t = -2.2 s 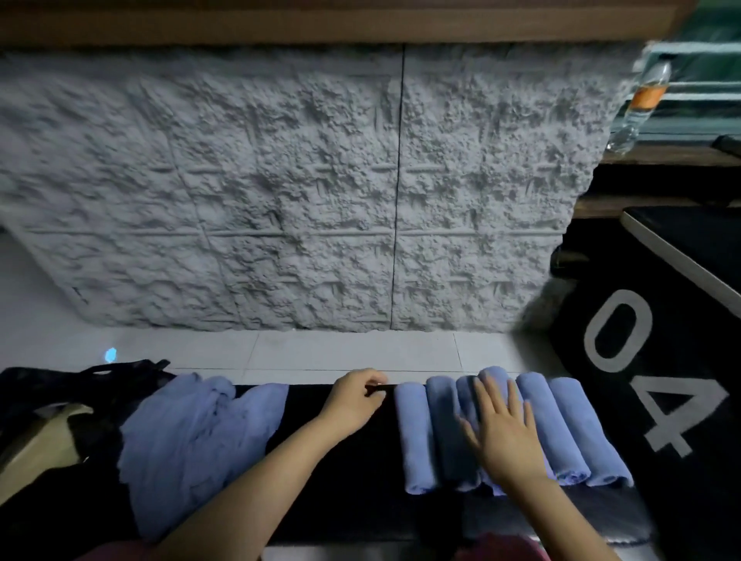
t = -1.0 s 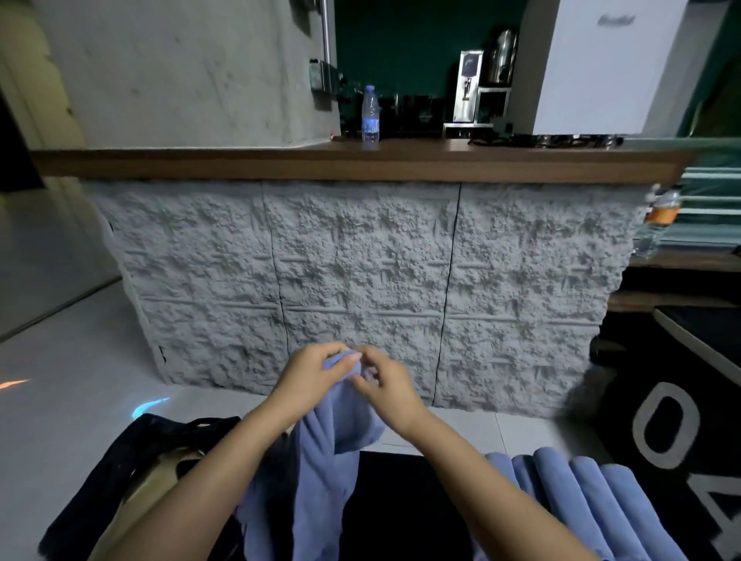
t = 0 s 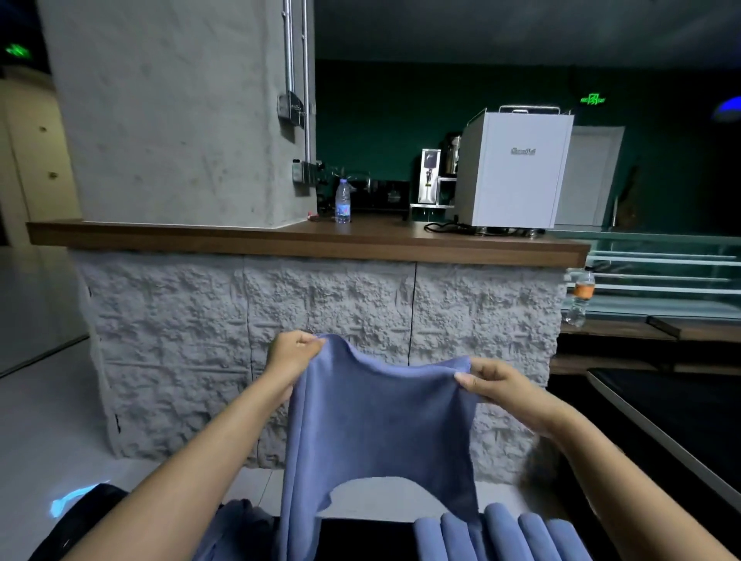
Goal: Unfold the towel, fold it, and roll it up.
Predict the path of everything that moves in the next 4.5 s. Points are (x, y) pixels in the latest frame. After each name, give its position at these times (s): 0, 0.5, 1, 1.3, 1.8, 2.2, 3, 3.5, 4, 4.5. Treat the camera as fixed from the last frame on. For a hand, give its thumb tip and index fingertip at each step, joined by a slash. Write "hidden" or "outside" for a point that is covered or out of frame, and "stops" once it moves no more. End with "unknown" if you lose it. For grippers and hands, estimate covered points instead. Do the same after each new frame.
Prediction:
blue yoga fitness towel: (382, 422) (376, 436) (379, 444) (373, 438) (393, 447) (380, 437) (394, 458) (367, 463) (382, 473) (357, 443)
left hand: (320, 342)/(322, 348) (370, 356)/(371, 366) (338, 365)/(345, 369) (383, 341)/(386, 344) (337, 367)/(342, 371) (365, 371)/(363, 373) (386, 355)/(382, 350) (381, 357)/(391, 361) (373, 356)/(384, 359) (348, 314)/(356, 322)
right hand: (452, 377)/(440, 382) (382, 355)/(381, 342) (416, 370)/(420, 371) (392, 354)/(394, 357) (423, 374)/(418, 369) (411, 354)/(410, 356) (398, 351)/(397, 355) (387, 358)/(395, 359) (386, 360)/(379, 365) (376, 437)/(396, 445)

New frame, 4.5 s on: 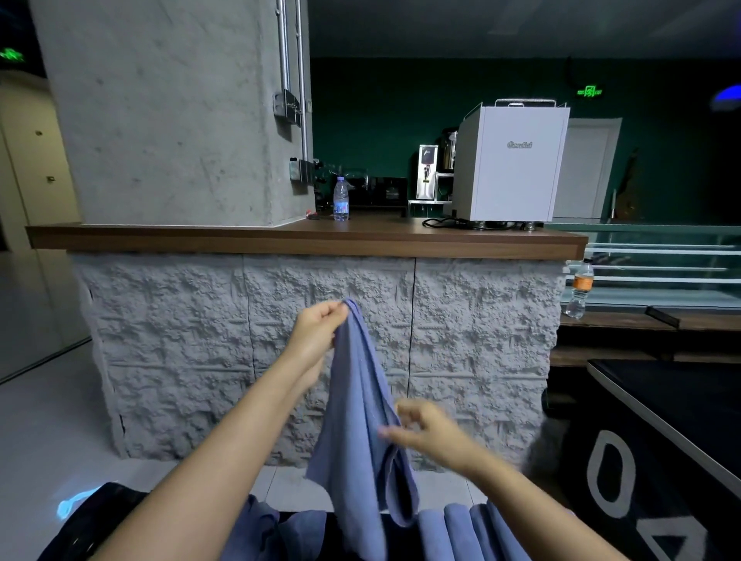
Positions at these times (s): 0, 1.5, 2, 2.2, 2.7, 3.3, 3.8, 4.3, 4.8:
blue yoga fitness towel: (359, 434) (357, 462) (367, 444) (365, 421) (383, 471) (360, 434) (359, 551) outside (359, 560)
left hand: (348, 309)/(356, 316) (368, 351)/(372, 354) (348, 368)/(352, 358) (327, 338)/(331, 330) (338, 386)/(341, 381) (323, 412)/(322, 408) outside outside outside
right hand: (378, 429)/(398, 436) (374, 358)/(377, 366) (391, 413)/(399, 403) (406, 355)/(408, 356) (423, 397)/(430, 394) (404, 413)/(403, 410) outside outside outside

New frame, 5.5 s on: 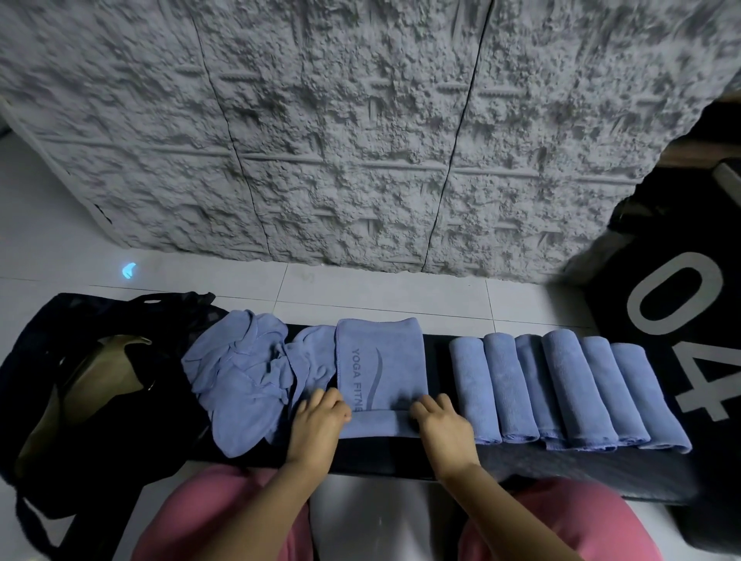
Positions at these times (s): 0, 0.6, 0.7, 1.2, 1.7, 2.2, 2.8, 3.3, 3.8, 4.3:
blue yoga fitness towel: (381, 382) (379, 383) (378, 390) (378, 390) (380, 401) (379, 400) (385, 408) (465, 387) (538, 399) (566, 381)
left hand: (342, 441)/(340, 432) (338, 408)/(333, 390) (337, 407)/(330, 394) (354, 449)/(349, 422) (338, 404)/(329, 385) (347, 450)/(347, 407) (373, 404)/(361, 417) (414, 395)/(423, 380) (464, 352)/(473, 348) (521, 346)/(511, 339)
right hand: (428, 449)/(423, 432) (430, 414)/(423, 401) (426, 412)/(425, 405) (418, 437)/(420, 420) (428, 421)/(427, 405) (410, 431)/(420, 409) (391, 422)/(405, 425) (498, 359)/(468, 380) (525, 431)/(520, 424) (520, 420)/(531, 425)

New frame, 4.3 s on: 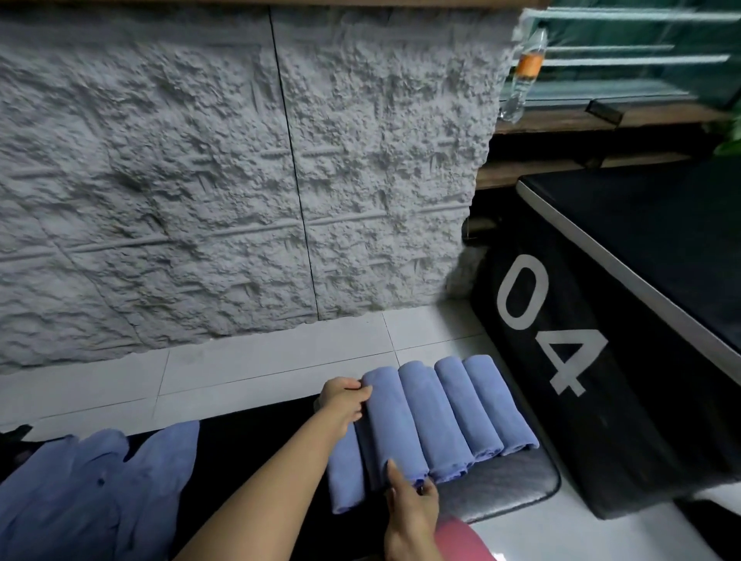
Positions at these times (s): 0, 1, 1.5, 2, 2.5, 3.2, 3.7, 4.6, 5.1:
blue yoga fitness towel: (394, 425) (377, 458) stops
blue yoga fitness towel: (64, 500) (49, 512) (48, 521) outside (81, 503) (39, 496) (94, 514) outside (126, 511)
left hand: (373, 390)/(365, 385) (140, 496)/(108, 502) (108, 439)/(128, 443) outside/(1, 428) outside outside outside outside outside
right hand: (381, 471)/(398, 470) (350, 498)/(352, 435) (193, 436)/(179, 424) (2, 411)/(32, 417) outside outside outside unknown

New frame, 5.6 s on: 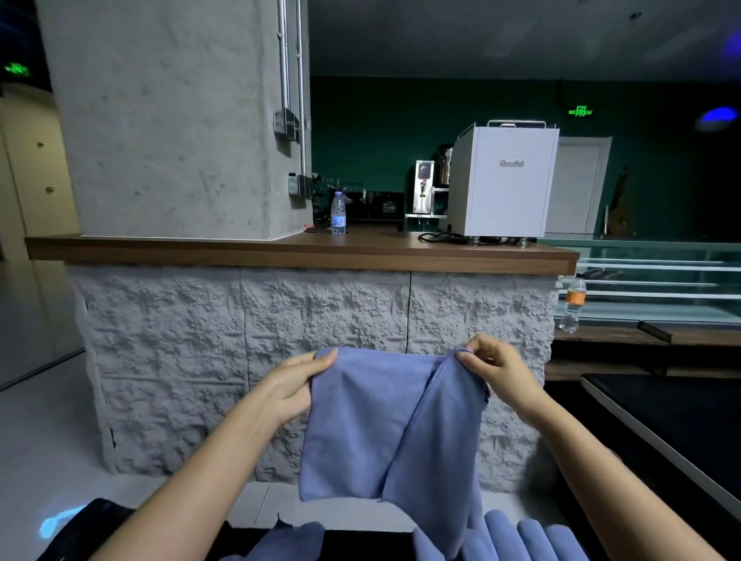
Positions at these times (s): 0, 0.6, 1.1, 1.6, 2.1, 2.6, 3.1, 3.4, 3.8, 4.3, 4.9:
blue yoga fitness towel: (396, 434) (383, 469) (381, 439) (360, 439) (390, 435) (368, 466) (364, 480) (365, 471) (363, 416) (382, 487) (357, 472)
left hand: (338, 357)/(346, 356) (382, 364)/(393, 362) (344, 328)/(348, 327) (283, 352)/(288, 350) (273, 368)/(277, 364) (302, 382)/(303, 376) (377, 381)/(374, 375) (372, 400)/(378, 388) (326, 343)/(331, 333) (337, 398)/(340, 392) (320, 434)/(323, 428)
right hand: (459, 354)/(466, 363) (385, 362)/(397, 365) (412, 417)/(431, 413) (479, 404)/(484, 410) (479, 381)/(482, 388) (434, 383)/(439, 391) (379, 378)/(372, 387) (379, 416)/(377, 375) (404, 354)/(408, 357) (417, 403)/(425, 403) (397, 427)/(394, 424)

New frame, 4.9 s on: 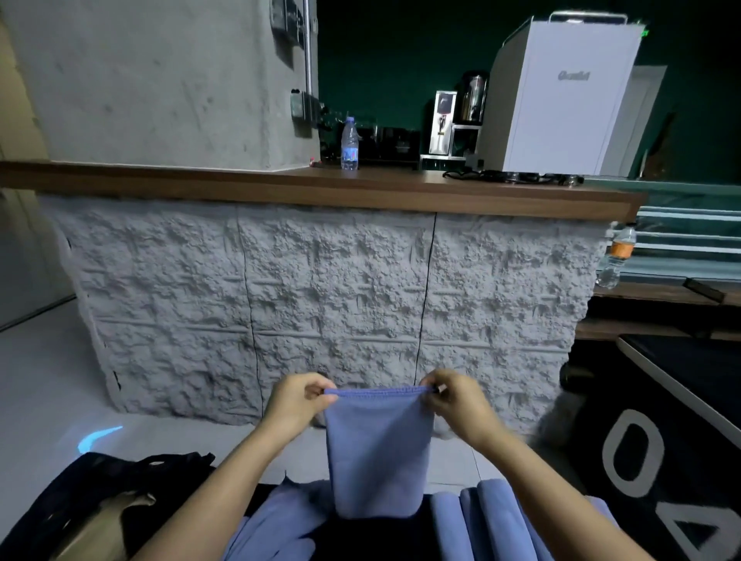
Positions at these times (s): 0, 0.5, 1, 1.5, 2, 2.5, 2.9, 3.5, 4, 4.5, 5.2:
blue yoga fitness towel: (379, 451) (369, 532) (368, 542) (370, 543) (368, 538) (370, 540) (370, 532) (369, 543) (369, 538) outside outside
left hand: (332, 404)/(336, 398) outside outside outside outside outside outside/(335, 556) outside/(329, 559) outside/(339, 546) (333, 560)/(331, 548) (332, 557)/(328, 555)
right hand: (427, 399)/(425, 397) outside outside outside outside outside outside/(404, 556) outside outside outside outside

